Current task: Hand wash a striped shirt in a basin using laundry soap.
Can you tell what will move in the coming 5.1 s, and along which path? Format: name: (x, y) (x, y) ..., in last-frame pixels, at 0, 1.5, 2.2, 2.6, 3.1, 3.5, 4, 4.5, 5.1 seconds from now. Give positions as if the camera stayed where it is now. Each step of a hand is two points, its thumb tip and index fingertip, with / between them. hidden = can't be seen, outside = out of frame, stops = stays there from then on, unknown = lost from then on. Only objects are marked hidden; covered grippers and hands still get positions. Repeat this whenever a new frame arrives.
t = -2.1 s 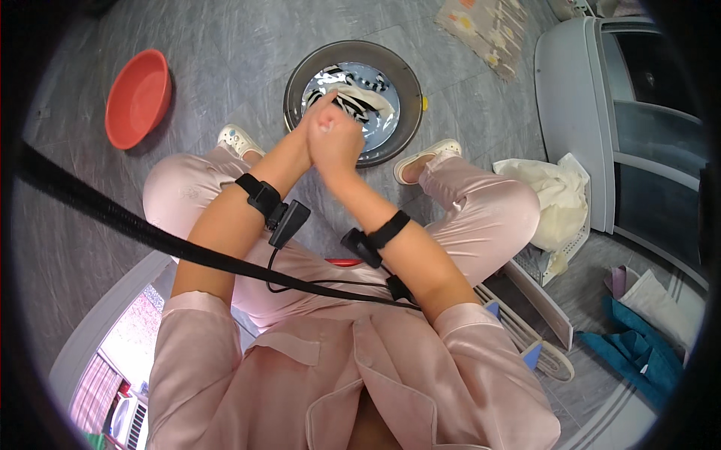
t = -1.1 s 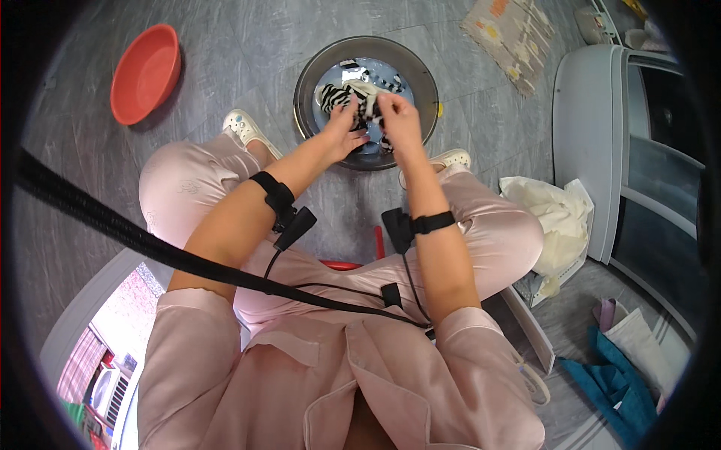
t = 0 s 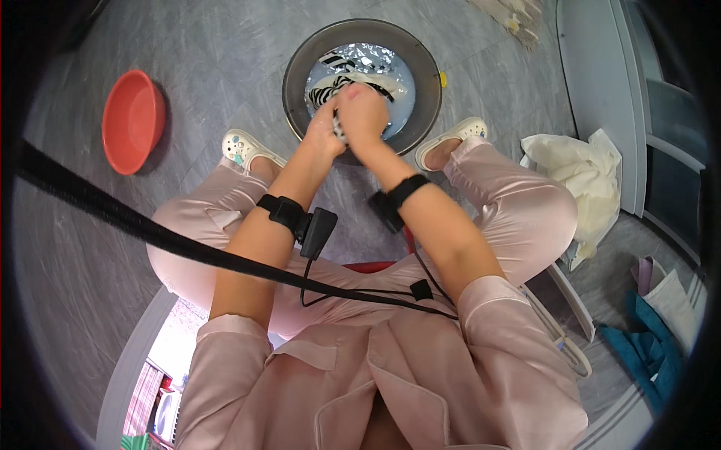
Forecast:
black and white striped shirt: (342, 85) (367, 93) (353, 109) (358, 105) (380, 90) (326, 98) (346, 99) stops
left hand: (344, 95)/(351, 93) (338, 108)/(353, 107) (319, 112)/(326, 112) (330, 97)/(342, 94) (306, 50)/(325, 44) (317, 103)/(332, 103) (336, 97)/(351, 98) (328, 102)/(341, 105) (350, 124)/(358, 114)
right hand: (345, 91)/(347, 100) (360, 97)/(357, 113) (388, 108)/(391, 122) (362, 101)/(366, 103) (442, 59)/(432, 66) (302, 129)/(312, 126) (306, 113)/(319, 121) (311, 117)/(324, 124) (320, 110)/(329, 113)

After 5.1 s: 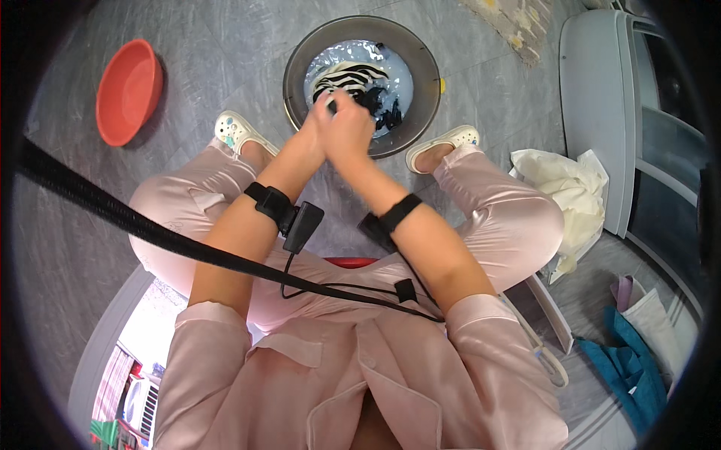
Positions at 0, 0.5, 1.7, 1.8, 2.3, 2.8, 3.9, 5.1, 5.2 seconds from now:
black and white striped shirt: (353, 87) (355, 91) (361, 105) (358, 103) (350, 87) (359, 81) (387, 90) (379, 94) (375, 95)
left hand: (351, 117)/(359, 108) (359, 98)/(373, 104) (365, 80)/(373, 86) (357, 76)/(367, 80) (330, 50)/(341, 55) (315, 67)/(335, 66) (331, 77)/(349, 80) (342, 78)/(358, 82) (335, 80)/(352, 84)
right hand: (323, 98)/(332, 103) (370, 79)/(376, 89) (390, 85)/(373, 90) (393, 83)/(375, 87) (382, 93)/(363, 100) (399, 80)/(381, 77) (330, 85)/(345, 89) (325, 93)/(337, 100) (310, 106)/(324, 112)

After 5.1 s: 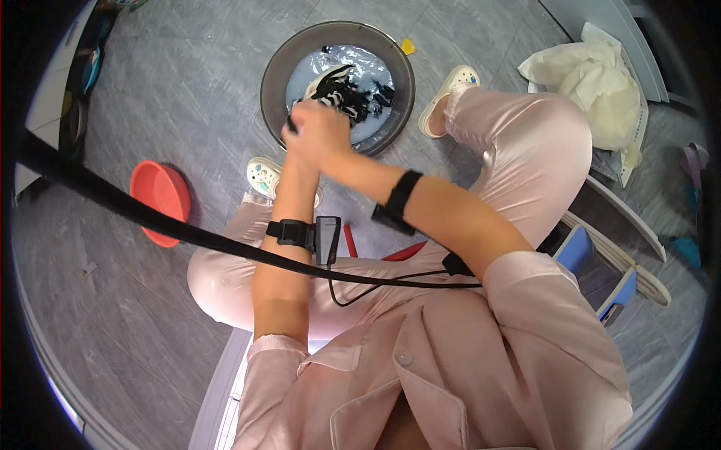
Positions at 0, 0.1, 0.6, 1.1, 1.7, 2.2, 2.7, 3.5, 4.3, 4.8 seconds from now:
black and white striped shirt: (339, 94) (334, 98) (325, 100) (347, 83) (334, 102) (333, 112) (325, 102) (318, 104) (344, 106) (332, 95)
left hand: (303, 100)/(319, 95) (297, 107)/(313, 100) (296, 100)/(319, 96) (293, 115)/(297, 109) (336, 108)/(345, 105) (321, 100)/(333, 100) (314, 108)/(330, 113) (314, 119)/(315, 112) (360, 139)/(351, 121) (324, 130)/(322, 99)
right hand: (290, 125)/(304, 123) (283, 142)/(298, 140) (316, 70)/(343, 69) (284, 114)/(286, 118) (334, 80)/(337, 89) (339, 85)/(344, 94) (332, 89)/(334, 89) (291, 129)/(302, 125) (363, 85)/(369, 61) (355, 59)/(355, 59)

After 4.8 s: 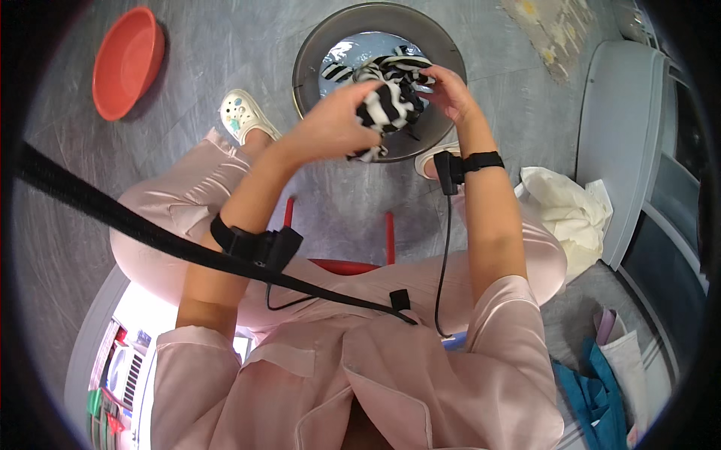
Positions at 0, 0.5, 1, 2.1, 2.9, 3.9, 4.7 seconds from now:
black and white striped shirt: (390, 92) (387, 66) (397, 61) (410, 69) (431, 64) (369, 67) (353, 101)
left hand: (379, 135)/(398, 103) (371, 76)/(409, 20) (358, 62)/(410, 13) (324, 86)/(345, 54) (408, 80)/(392, 52) (356, 42)/(366, 40) (340, 50)/(357, 55)
right hand: (426, 71)/(424, 70) (462, 78)/(458, 74) (461, 76)/(457, 65) (496, 50)/(493, 29) outside (436, 69)/(429, 63) (348, 79)/(338, 68)

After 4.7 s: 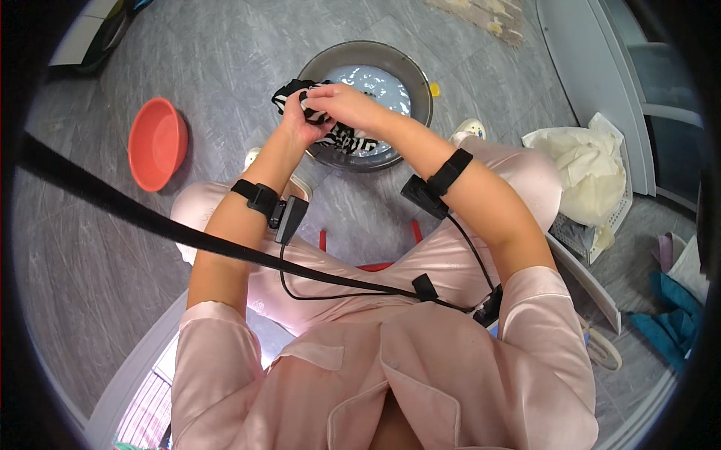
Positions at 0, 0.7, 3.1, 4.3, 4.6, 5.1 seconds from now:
left hand: (307, 90)/(321, 89) (298, 96)/(320, 95) (347, 100)/(357, 104) (341, 93)/(365, 97) (365, 101)/(379, 101) (363, 104)/(376, 105)
right hand: (308, 100)/(305, 99) (357, 113)/(355, 107) (351, 93)/(353, 102) (324, 142)/(343, 154) (383, 79)/(385, 91) (374, 91)/(375, 99)

